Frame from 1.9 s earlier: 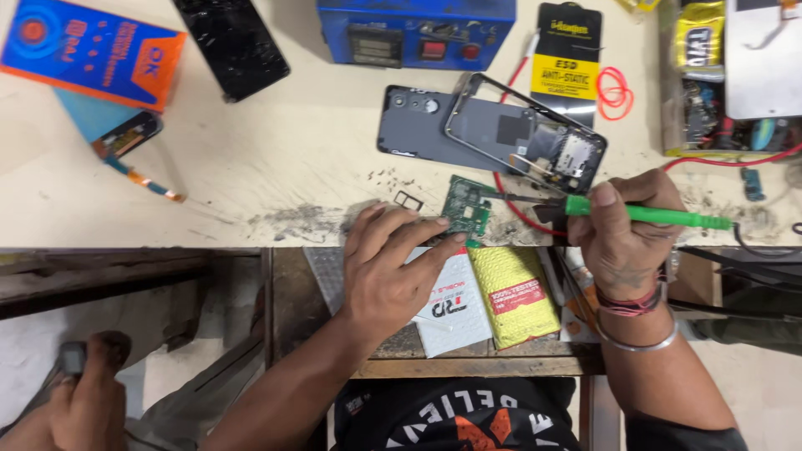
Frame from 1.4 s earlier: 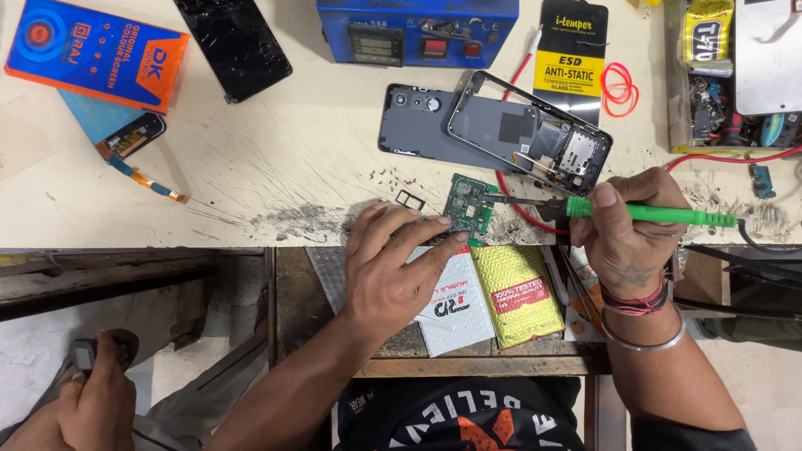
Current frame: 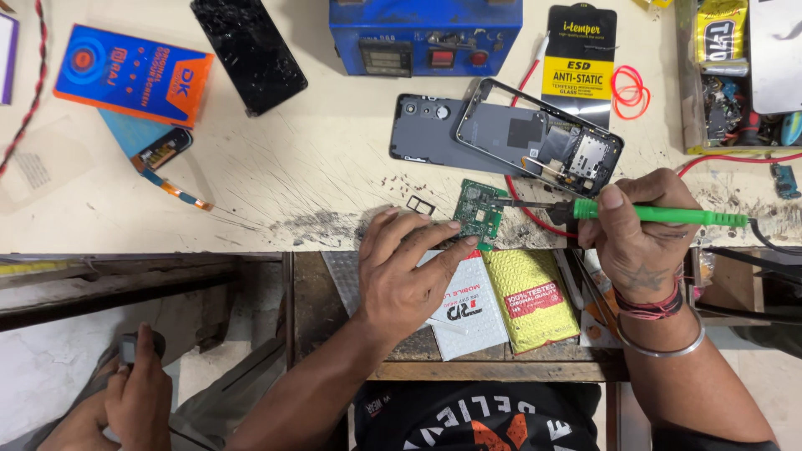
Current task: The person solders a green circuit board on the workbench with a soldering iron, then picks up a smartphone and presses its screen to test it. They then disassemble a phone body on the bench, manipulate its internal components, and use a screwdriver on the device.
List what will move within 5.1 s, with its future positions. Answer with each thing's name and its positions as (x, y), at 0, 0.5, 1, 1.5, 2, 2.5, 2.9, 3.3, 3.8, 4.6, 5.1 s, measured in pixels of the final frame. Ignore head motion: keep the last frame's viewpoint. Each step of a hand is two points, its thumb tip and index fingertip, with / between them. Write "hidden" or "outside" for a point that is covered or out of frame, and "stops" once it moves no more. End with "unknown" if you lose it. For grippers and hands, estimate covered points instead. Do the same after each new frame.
green-handled soldering iron: (624, 212) (655, 221) (657, 213) (657, 216) (670, 217) (687, 213) (743, 239) (792, 253) (776, 256) outside outside
left hand: (459, 255)/(473, 243) (476, 262)/(495, 251) (486, 254)/(503, 244) (478, 260)/(497, 248) (491, 261)/(508, 249) (500, 262)/(517, 252) (504, 307)/(529, 292) (503, 356)/(491, 311) (519, 324)/(536, 314) (544, 296)/(558, 278) (493, 336)/(461, 253)
right hand: (614, 191)/(623, 212) (642, 198)/(653, 220) (648, 194)/(656, 212) (645, 195)/(655, 214) (658, 198)/(668, 216) (677, 191)/(684, 215) (730, 209)/(734, 245) (789, 218)/(786, 263) (766, 221)/(767, 245) outside outside

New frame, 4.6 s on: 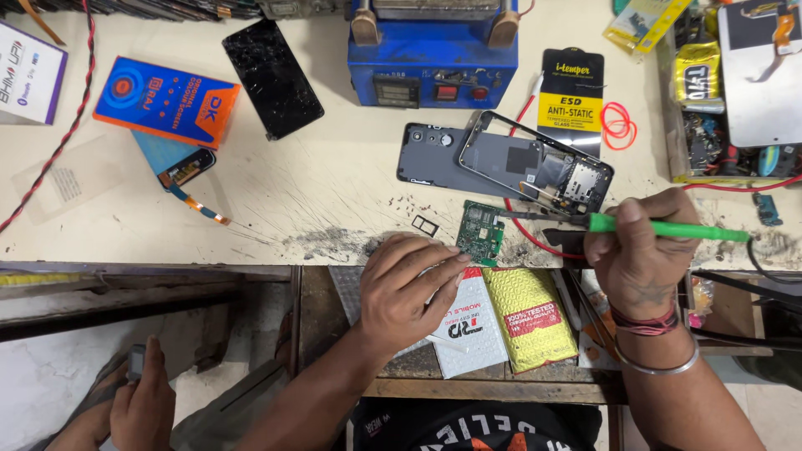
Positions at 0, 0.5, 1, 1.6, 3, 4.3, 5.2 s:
green-handled soldering iron: (633, 225) (644, 220) (613, 219) (603, 230) (594, 174) (629, 197) (622, 194)
left hand: (458, 274)/(463, 259) (417, 294)/(395, 239) (449, 278)/(456, 265) (438, 285)/(445, 274) (437, 213)/(449, 198) (464, 241)/(478, 229) (461, 243)/(476, 230)
right hand: (630, 203)/(635, 223) (653, 195)/(655, 220) (616, 203)/(610, 222) (601, 204)/(608, 226) (586, 157)/(600, 173) (614, 179)/(626, 195) (612, 179)/(622, 192)

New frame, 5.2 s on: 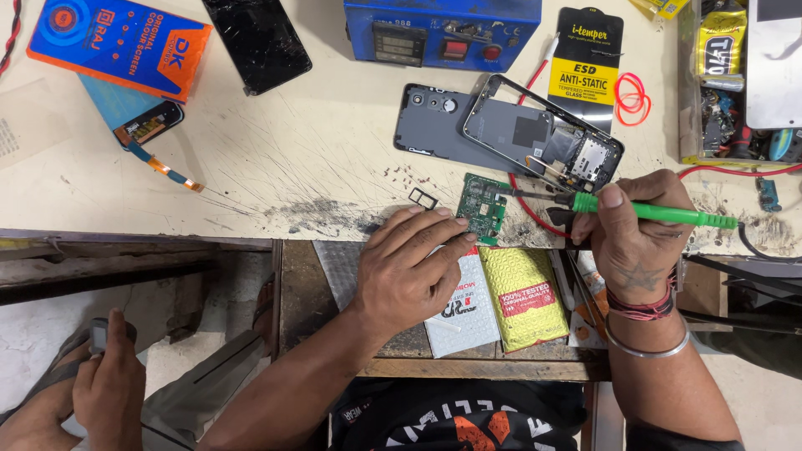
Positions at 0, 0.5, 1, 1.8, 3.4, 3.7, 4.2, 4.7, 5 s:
green-handled soldering iron: (622, 208) (668, 202) (674, 186) outside hidden hidden hidden hidden hidden
backless smartphone with green wallpaper: hidden hidden hidden hidden hidden hidden outside outside (511, 400)
green rubber band: hidden hidden hidden hidden outside outside outside outside (582, 356)
left hand: (453, 253)/(470, 240) (416, 310)/(407, 226) (337, 251)/(362, 153) (469, 316)/(478, 297) (448, 343)/(456, 318) (459, 428)/(470, 417) outside/(453, 442) (418, 359)/(511, 376) (442, 405)/(542, 438)
right hand: (612, 192)/(621, 205) (683, 183)/(678, 204) (689, 173)/(658, 203) outside unknown

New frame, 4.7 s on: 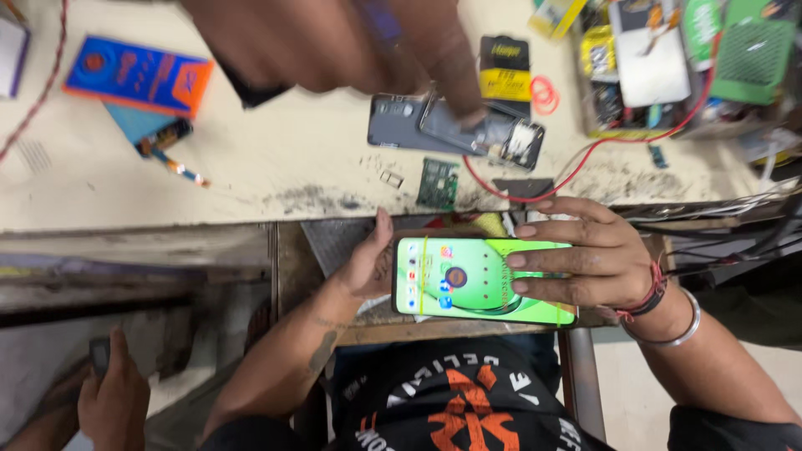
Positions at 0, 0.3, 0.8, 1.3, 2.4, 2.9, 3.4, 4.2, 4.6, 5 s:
backless smartphone with green wallpaper: (484, 281) (451, 246) (430, 193) (427, 184) (431, 182) (422, 179) (440, 191) (426, 203) (431, 228) (460, 244)
green rubber band: (556, 286) (490, 204) (438, 142) (435, 135) (438, 134) (418, 126) (435, 141) (413, 150) (435, 178) (479, 212)
yellow rubber band: (424, 276) (411, 269) (415, 233) (413, 220) (420, 216) (422, 219) (443, 248) hidden hidden hidden
left hand: (384, 212)/(452, 235) (395, 208)/(465, 245) (385, 182)/(437, 179) (387, 170)/(439, 165) (394, 167)/(441, 162) (395, 178)/(438, 164) (440, 208)/(445, 169) (417, 203)/(466, 193) (424, 235)/(451, 201) (472, 274)/(468, 215)
right hand: (534, 289)/(519, 284) (488, 210)/(474, 207) (436, 242)/(431, 206) (441, 234)/(430, 198) (442, 222)/(441, 187) (431, 247)/(435, 214) (444, 272)/(458, 239) (484, 273)/(486, 256) (514, 231)/(522, 211) (487, 235)/(503, 210)

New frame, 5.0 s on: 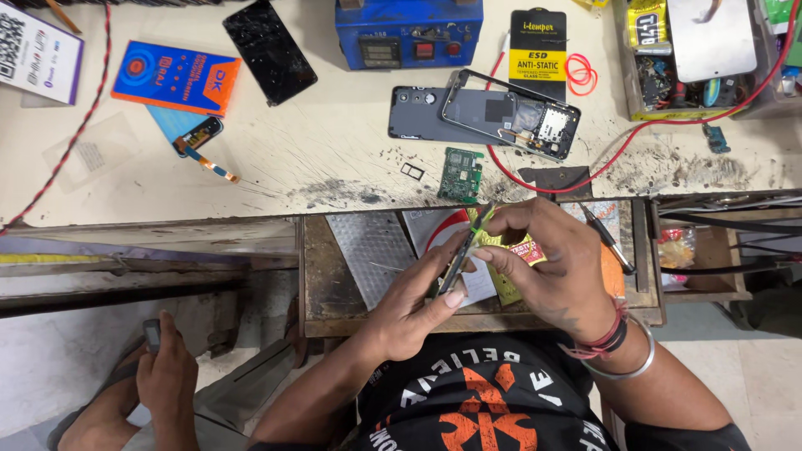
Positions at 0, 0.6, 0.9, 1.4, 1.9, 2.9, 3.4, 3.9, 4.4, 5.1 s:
backless smartphone with green wallpaper: (461, 256) (469, 257) (473, 263) (463, 260) (414, 246) (593, 214) (583, 245) (514, 266) (507, 276) (537, 300)
green rubber band: (481, 223) (507, 234) (514, 241) (526, 235) (608, 115) (584, 107) stops
yellow rubber band: hidden hidden hidden hidden hidden (502, 218) (502, 218) (502, 218) (502, 218) (514, 237)
thin metal tweezers: hidden hidden hidden hidden hidden (418, 246) (422, 253) (360, 222) (352, 214) (352, 214)
left hand: (461, 295)/(464, 229) (473, 300)/(479, 230) (473, 311)/(486, 244) (450, 306)/(462, 242) (383, 252)/(442, 231) (426, 261)/(425, 222) (418, 258)/(422, 247) (368, 231)/(389, 219) (434, 267)/(432, 235) (498, 285)/(515, 253)
right hand: (480, 253)/(496, 228) (512, 248)/(528, 243) (525, 247)/(531, 244) (518, 223)/(519, 221) (623, 107)/(617, 94) (553, 240)/(554, 237) (550, 253)/(560, 241) (546, 264)/(527, 241) (533, 255)/(527, 251) (551, 280)/(560, 271)

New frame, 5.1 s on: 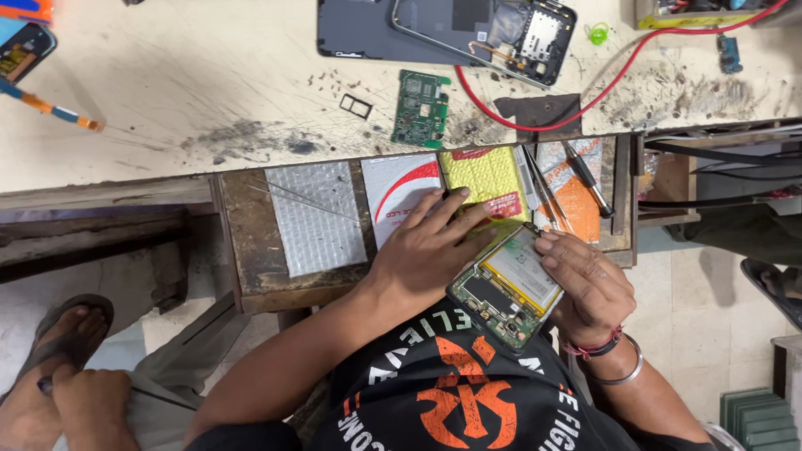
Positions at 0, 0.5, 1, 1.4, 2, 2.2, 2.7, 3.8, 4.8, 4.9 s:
backless smartphone with green wallpaper: (516, 283) (535, 279) (463, 226) (440, 216) (435, 219) (430, 216) stops
yellow rubber band: (491, 205) (499, 217) (310, 34) stops
black phone mid-frame: (484, 28) (484, 28) (484, 28) (484, 28) (484, 28) (484, 28) (484, 28) outside (503, 134) (509, 165)
black precision screwdriver: (585, 177) (585, 177) (585, 177) (585, 177) (585, 177) (585, 177) (516, 62) (534, 54) (579, 175) (592, 206)
left hand: (471, 267)/(492, 228) (486, 237)/(499, 222) (326, 129)/(335, 98) (399, 260)/(389, 192) (389, 265)/(377, 171) (388, 258)/(373, 169) (377, 258)/(362, 174) (437, 108)/(404, 29) (394, 189)/(373, 109) (403, 220)/(380, 137)
right hand: (535, 262)/(548, 256) (555, 265)/(572, 261) (499, 221)/(489, 211) (463, 232)/(453, 205) (468, 249)/(500, 192) (495, 199)/(520, 158) (502, 61)/(505, 58) (530, 45)/(535, 34) (598, 190)/(614, 195) (597, 230)/(646, 221)

